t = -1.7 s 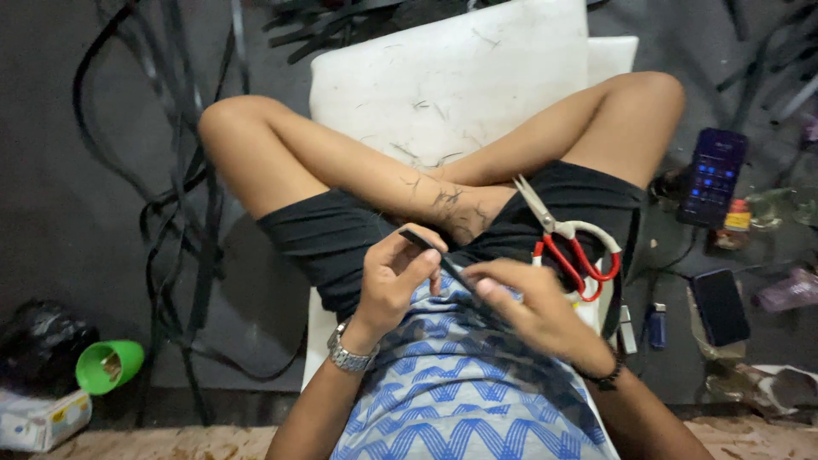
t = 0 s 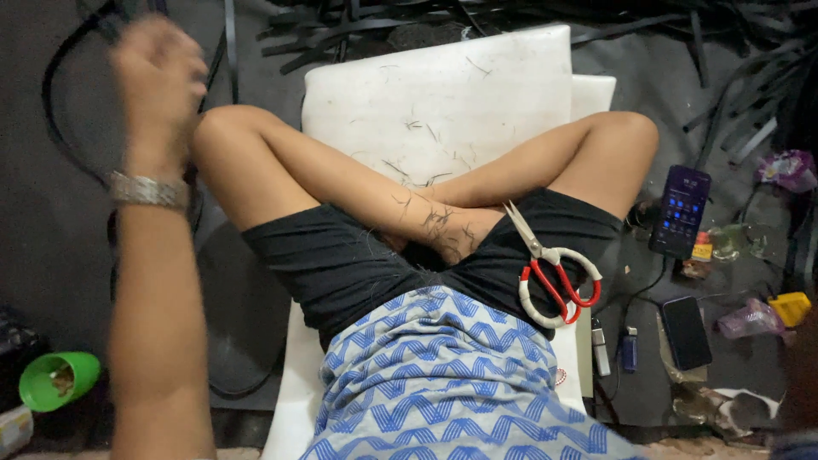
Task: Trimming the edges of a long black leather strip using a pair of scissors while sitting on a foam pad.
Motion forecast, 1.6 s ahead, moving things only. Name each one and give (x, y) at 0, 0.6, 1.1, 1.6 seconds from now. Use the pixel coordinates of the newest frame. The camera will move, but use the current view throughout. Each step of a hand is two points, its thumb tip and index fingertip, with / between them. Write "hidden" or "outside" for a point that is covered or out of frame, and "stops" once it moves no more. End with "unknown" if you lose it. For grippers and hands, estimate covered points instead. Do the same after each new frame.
red and white handled scissors: (547, 266) (531, 254) (548, 207) (544, 199)
left hand: (180, 51)/(176, 49) (332, 221)/(313, 188) (472, 252)/(477, 227) (472, 279)/(491, 264)
right hand: (718, 188)/(720, 183) (531, 274)/(550, 226) (528, 210)/(551, 180) (530, 205)/(547, 179)

